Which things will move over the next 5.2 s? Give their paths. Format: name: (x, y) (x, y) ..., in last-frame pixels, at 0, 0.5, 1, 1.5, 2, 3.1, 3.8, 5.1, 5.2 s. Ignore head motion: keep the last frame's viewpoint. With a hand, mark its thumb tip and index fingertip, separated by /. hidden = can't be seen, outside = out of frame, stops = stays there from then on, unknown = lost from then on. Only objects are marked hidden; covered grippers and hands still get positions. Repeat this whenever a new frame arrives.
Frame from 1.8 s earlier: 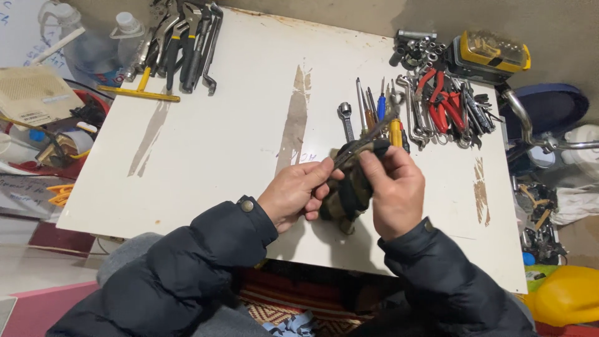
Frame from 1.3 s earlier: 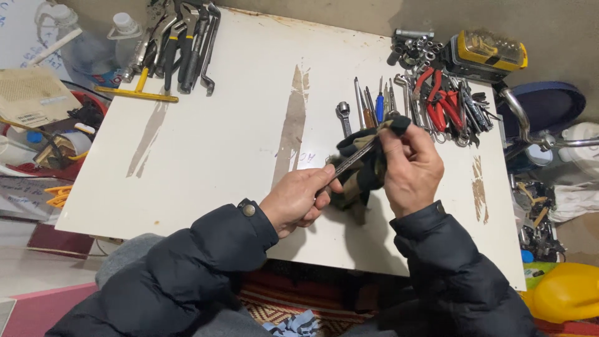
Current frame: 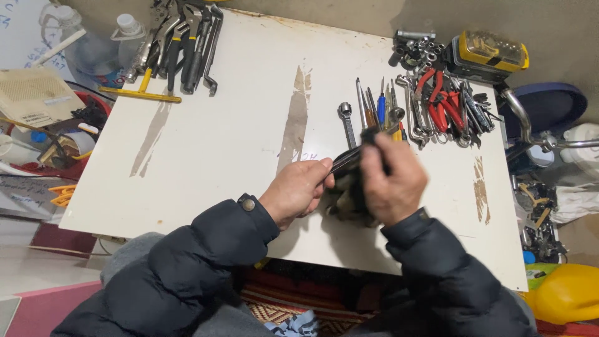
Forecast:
silver offset ring wrench: (348, 159) (341, 159) (343, 156) (344, 153) (344, 155) (352, 159) (360, 164) (362, 171) (362, 170)
camouflage cloth: (352, 187) (336, 188) (353, 185) (365, 181) (353, 188) (376, 169) (379, 168) (377, 175) (377, 175)
left hand: (326, 161)/(333, 182) (323, 159)/(321, 180) (328, 162)/(317, 179) (328, 164)/(316, 177) (330, 164)/(318, 177) (329, 167)/(323, 186) (329, 172)/(322, 192) stops
right hand: (370, 147)/(375, 137) (341, 170)/(336, 164) (368, 148)/(366, 140) (388, 138)/(393, 131) (369, 144)/(370, 135) (388, 133)/(393, 124) (415, 129)/(413, 127) (425, 131)/(420, 133) (429, 131)/(424, 135)

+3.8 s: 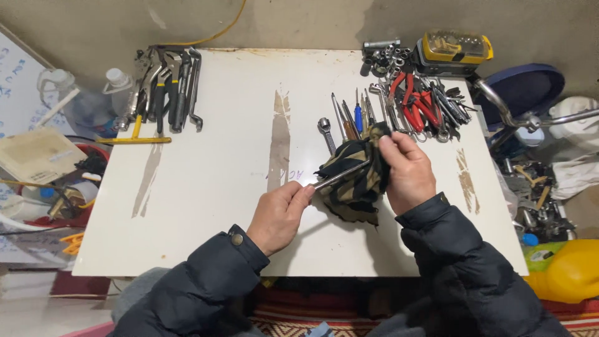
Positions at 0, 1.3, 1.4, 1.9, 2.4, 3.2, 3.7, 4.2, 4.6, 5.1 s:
silver offset ring wrench: (337, 177) (339, 183) (339, 182) (334, 177) (324, 176) (326, 172) (324, 170) (324, 171) stops
camouflage cloth: (356, 178) (355, 184) (355, 184) (355, 186) (335, 196) (345, 195) (330, 208) (324, 221) (344, 202) (334, 211)
left hand: (309, 188)/(307, 207) (313, 189)/(310, 209) (313, 189)/(310, 207) (309, 185)/(309, 203) (304, 180)/(304, 199) (312, 186)/(305, 198) (317, 194)/(305, 194) stops
right hand: (381, 137)/(380, 135) (390, 137)/(387, 140) (394, 138)/(390, 142) (377, 141)/(381, 135) (343, 164)/(342, 158) (357, 155)/(369, 141) (328, 173)/(327, 164) (315, 188)/(311, 179) (350, 154)/(348, 147) (330, 170)/(328, 163)

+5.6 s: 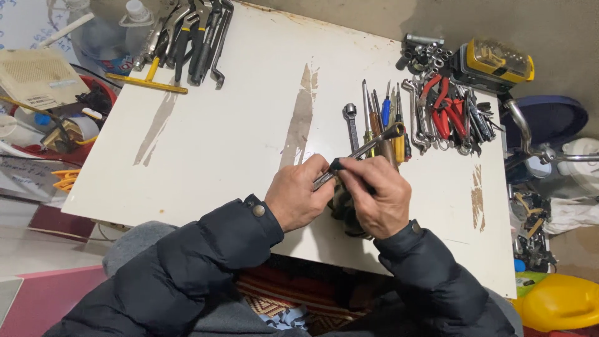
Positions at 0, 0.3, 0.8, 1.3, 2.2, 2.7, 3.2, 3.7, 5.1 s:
camouflage cloth: (345, 204) (363, 194) (351, 194) (348, 197) (366, 192) (347, 204) (365, 191) (363, 192) (347, 201)
left hand: (334, 178)/(325, 178) (338, 172)/(340, 163) (335, 156)/(336, 182) (331, 161)/(343, 166) (329, 164)/(331, 175) (326, 149)/(331, 169) (327, 152)/(331, 174) (326, 149)/(330, 172) (330, 165)/(325, 174)
right hand: (340, 170)/(341, 161) (385, 145)/(386, 137) (359, 159)/(362, 147) (348, 165)/(349, 158) (383, 147)/(383, 141) (339, 173)/(334, 171) (385, 149)/(384, 145) (378, 156)/(371, 151) (342, 174)/(337, 167)

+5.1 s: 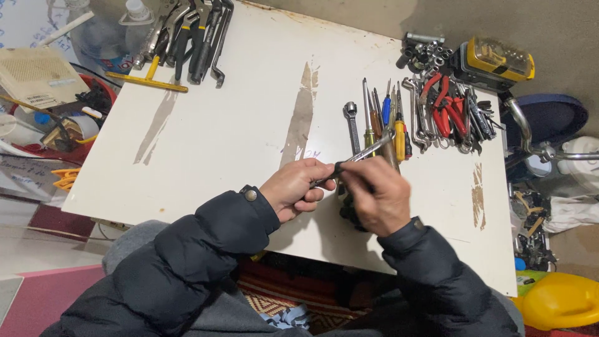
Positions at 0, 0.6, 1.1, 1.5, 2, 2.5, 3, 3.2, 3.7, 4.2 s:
silver offset ring wrench: (350, 161) (346, 159) (350, 165) (356, 175) (348, 168) (349, 172) (353, 155) (356, 158) (362, 171) (355, 169)
camouflage cloth: (350, 200) (345, 182) (346, 190) (365, 189) (347, 191) (354, 187) (375, 173) (388, 166) (375, 181) (369, 177)
left hand: (333, 164)/(328, 173) (334, 172)/(343, 168) (336, 175)/(345, 171) (340, 185)/(348, 180) (336, 177)/(342, 176) (337, 178)/(342, 176) (337, 172)/(340, 173) (340, 174)/(343, 174) (343, 188)/(344, 186) (341, 179)/(350, 180)
right hand: (345, 173)/(340, 166) (346, 168)/(342, 159) (347, 167)/(349, 160) (393, 143)/(395, 137) (352, 165)/(350, 159) (360, 160)/(362, 152) (416, 137)/(415, 134) (440, 133)/(442, 129) (405, 140)/(406, 135) (401, 139)/(399, 124)

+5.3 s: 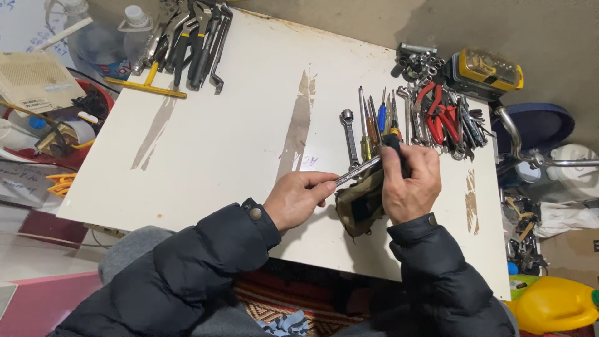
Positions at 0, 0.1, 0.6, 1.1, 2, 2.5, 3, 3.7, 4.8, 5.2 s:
camouflage cloth: (361, 200) (364, 201) (343, 201) (348, 203) (338, 205) (338, 207) (357, 203) (359, 202) (366, 200) (351, 206)
left hand: (332, 185)/(336, 178) (332, 185)/(336, 179) (329, 177)/(331, 181) (330, 165)/(323, 197) (329, 160)/(322, 196) (332, 162)/(329, 187) (329, 169)/(322, 187) (328, 172)/(323, 183) (340, 188)/(348, 182) (340, 180)/(344, 175)
right hand: (386, 148)/(392, 148) (398, 146)/(400, 152) (351, 173)/(355, 174) (357, 169)/(359, 164) (337, 181)/(334, 173) (338, 182)/(335, 172) (377, 158)/(372, 150) (378, 158)/(376, 151) (391, 150)/(394, 141) (355, 167)/(356, 158)

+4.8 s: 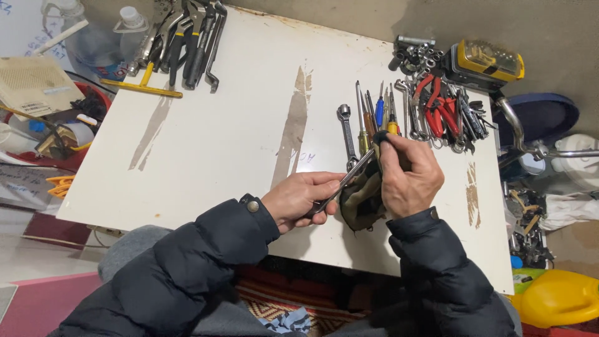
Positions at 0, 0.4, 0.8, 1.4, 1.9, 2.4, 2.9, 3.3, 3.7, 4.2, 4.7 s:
camouflage cloth: (362, 194) (347, 201) (356, 200) (359, 199) (359, 198) (359, 200) (345, 204) (356, 201) (358, 199) (353, 201) (369, 184)
left hand: (336, 182)/(345, 177) (335, 174)/(341, 170) (344, 188)/(349, 178) (341, 187)/(352, 183) (341, 185)/(352, 182) (341, 181)/(352, 178) (335, 176)/(347, 174) (342, 186)/(354, 176) (340, 192)/(345, 174) (338, 188)/(339, 170) (340, 196)/(342, 177)
right hand: (386, 143)/(389, 134) (350, 161)/(350, 152) (369, 151)/(366, 142) (381, 148)/(384, 142) (385, 149)/(387, 142) (375, 152)/(378, 146) (350, 164)/(353, 160) (371, 151)/(370, 145) (374, 148)/(375, 143) (360, 157)/(360, 151) (397, 138)/(404, 130)

